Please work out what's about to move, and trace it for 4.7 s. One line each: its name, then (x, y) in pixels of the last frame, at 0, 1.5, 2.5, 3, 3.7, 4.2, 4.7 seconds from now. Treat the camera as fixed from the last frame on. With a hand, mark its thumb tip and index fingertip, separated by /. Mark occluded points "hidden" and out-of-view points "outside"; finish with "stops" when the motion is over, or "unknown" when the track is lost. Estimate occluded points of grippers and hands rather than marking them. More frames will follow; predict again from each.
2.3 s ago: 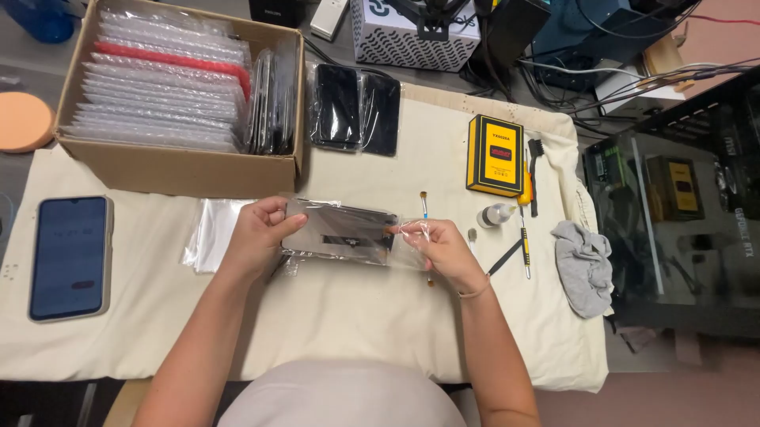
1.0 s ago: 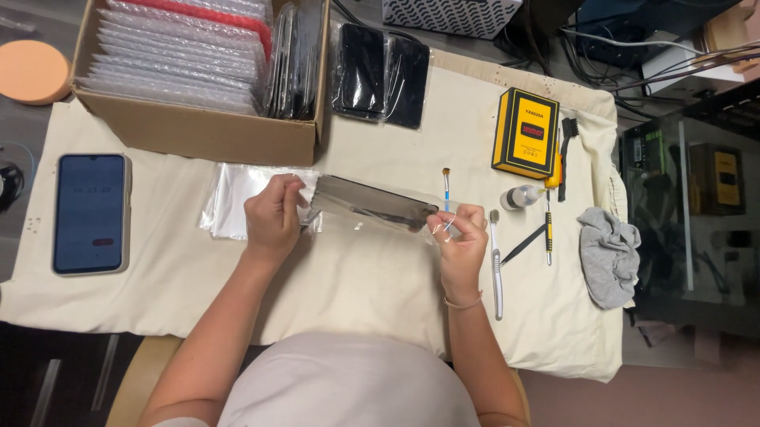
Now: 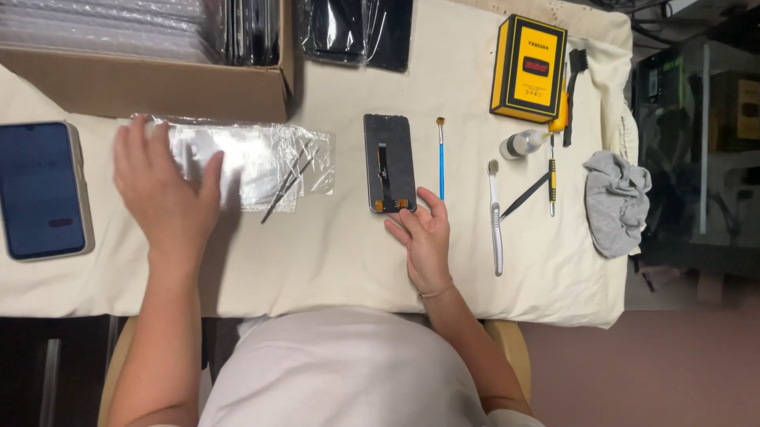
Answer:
phone screen panel with flex cable: (389, 163) (379, 178) stops
clear plastic sleeve: (237, 158) (181, 148) stops
black tweezers: (286, 191) (335, 215) (332, 180) (332, 161) (322, 165) (317, 168) (313, 168)
black tweezers: (524, 197) (524, 195) (440, 205) (442, 211) (420, 165) (429, 195) (407, 273)
left hand: (216, 151)/(166, 127) (304, 234)/(315, 233) (315, 180)/(324, 204) (323, 177)/(335, 172) (316, 174)/(316, 164) (325, 174)/(321, 159) (340, 186)/(340, 182)
right hand: (404, 210)/(417, 192) (509, 199)/(518, 212) (427, 193)/(418, 181) (416, 202)/(422, 194) (395, 164)/(394, 163) (405, 194)/(405, 194) (378, 283)/(378, 280)

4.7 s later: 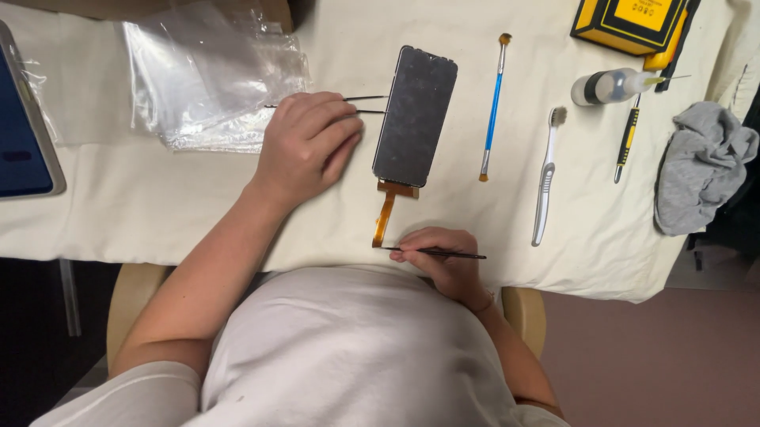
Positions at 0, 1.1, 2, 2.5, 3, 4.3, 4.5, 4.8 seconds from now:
black tweezers: (329, 104) (329, 104) (327, 104) (326, 114) (336, 142) (318, 149) stops
black tweezers: (437, 251) (443, 242) (482, 172) (472, 127) (467, 180) (457, 141) stops
left hand: (362, 132)/(362, 126) (376, 190)/(371, 193) (324, 111)/(321, 105) (318, 121)/(320, 109) (334, 144)/(344, 143) (309, 149)/(317, 147) (314, 152)/(324, 150) (319, 152)/(323, 153)
right hand: (400, 253)/(400, 248) (423, 217)/(421, 216) (452, 169)/(451, 165) (446, 117)/(442, 114) (436, 174)/(438, 170) (427, 135)/(424, 135) stops

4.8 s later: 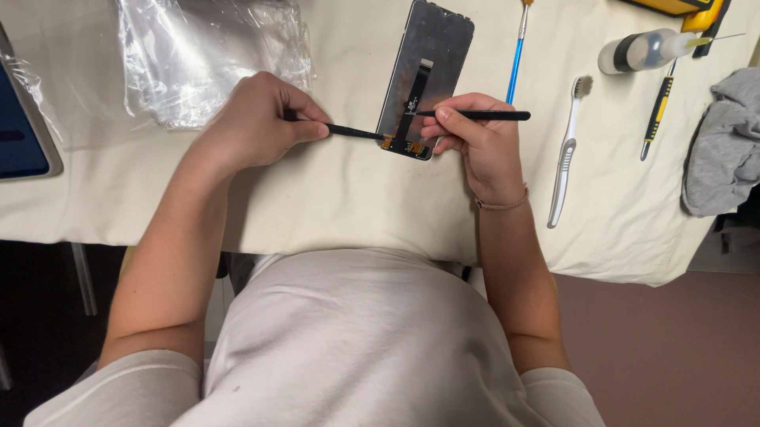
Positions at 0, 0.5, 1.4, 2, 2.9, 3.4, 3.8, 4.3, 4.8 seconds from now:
black tweezers: (473, 115) (474, 115) (446, 180) (438, 186) (424, 193) (421, 193) (420, 194) (418, 195) (414, 198)
right hand: (438, 108)/(437, 111) (440, 110)/(439, 112) (409, 163)/(414, 157) (404, 163)/(411, 157) (405, 167)/(407, 159) (403, 167)/(403, 160) stops

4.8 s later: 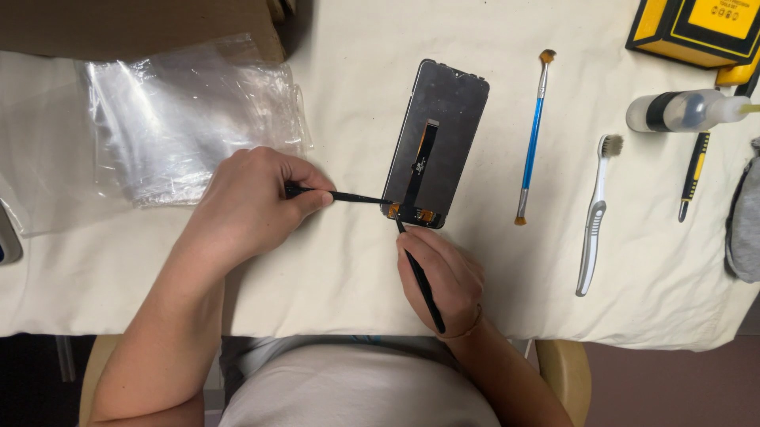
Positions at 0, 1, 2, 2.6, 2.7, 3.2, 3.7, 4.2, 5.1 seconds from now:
black tweezers: (330, 196) (330, 196) (329, 195) (326, 196) (327, 195) (326, 196) (326, 196) (307, 211) (325, 200)
black tweezers: (422, 279) (418, 280) (420, 280) (474, 272) (469, 275) (478, 269) (497, 240) (496, 241) (501, 239)
left hand: (316, 196)/(326, 200) (314, 197)/(325, 200) (315, 200)/(325, 202) (321, 198)/(329, 201) (321, 197)/(330, 202) (320, 199)/(328, 202) (321, 198)/(327, 202) (297, 215)/(310, 215) (317, 204)/(328, 196)
right hand: (402, 243)/(401, 237) (398, 244)/(397, 238) (400, 236)/(401, 242) (441, 242)/(449, 250) (436, 239)/(444, 248) (441, 238)/(452, 244) (453, 221)/(454, 231) (452, 221)/(453, 231) (455, 230)/(459, 230)

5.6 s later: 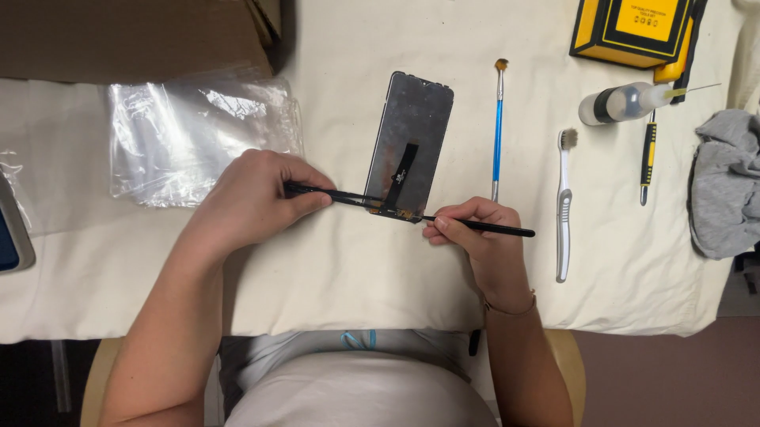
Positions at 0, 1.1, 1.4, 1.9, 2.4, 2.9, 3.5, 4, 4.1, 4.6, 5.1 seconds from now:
black tweezers: (480, 225) (439, 265) (434, 270) (432, 271) (425, 270) (425, 268) (432, 264) (435, 261) (437, 262) (439, 263) (446, 259)
right hand: (436, 222)/(441, 223) (410, 236)/(415, 234) (411, 237)/(411, 236) (413, 236)/(413, 242) (406, 239)/(407, 239) (406, 231)/(406, 238) (406, 229)/(411, 233) (409, 228)/(417, 234) (410, 226)/(416, 234) (415, 226)/(422, 235) (418, 224)/(428, 232)

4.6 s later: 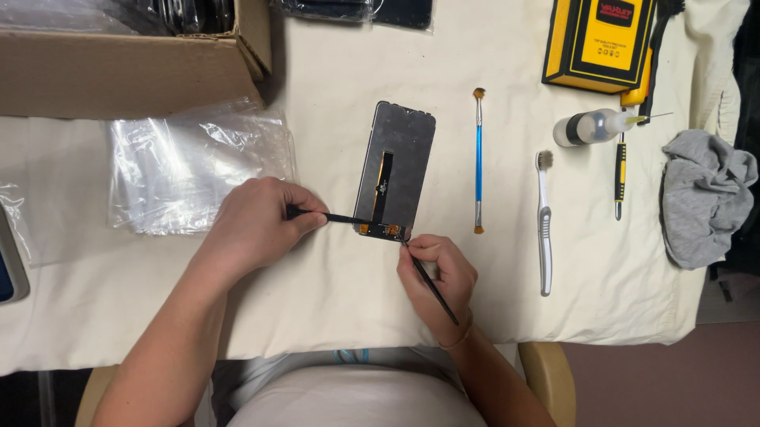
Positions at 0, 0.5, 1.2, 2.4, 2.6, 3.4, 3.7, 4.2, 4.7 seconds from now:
black tweezers: (429, 282) (436, 278) (438, 285) (416, 289) (412, 291) (414, 292) (414, 290) (422, 286) (424, 285)
right hand: (405, 247)/(412, 255) (407, 245)/(417, 252) (407, 256)/(418, 261) (398, 258)/(398, 262) (397, 259)/(397, 263) (400, 254)/(399, 264) (396, 255)/(398, 261) (398, 254)/(400, 261) (398, 250)/(406, 257)

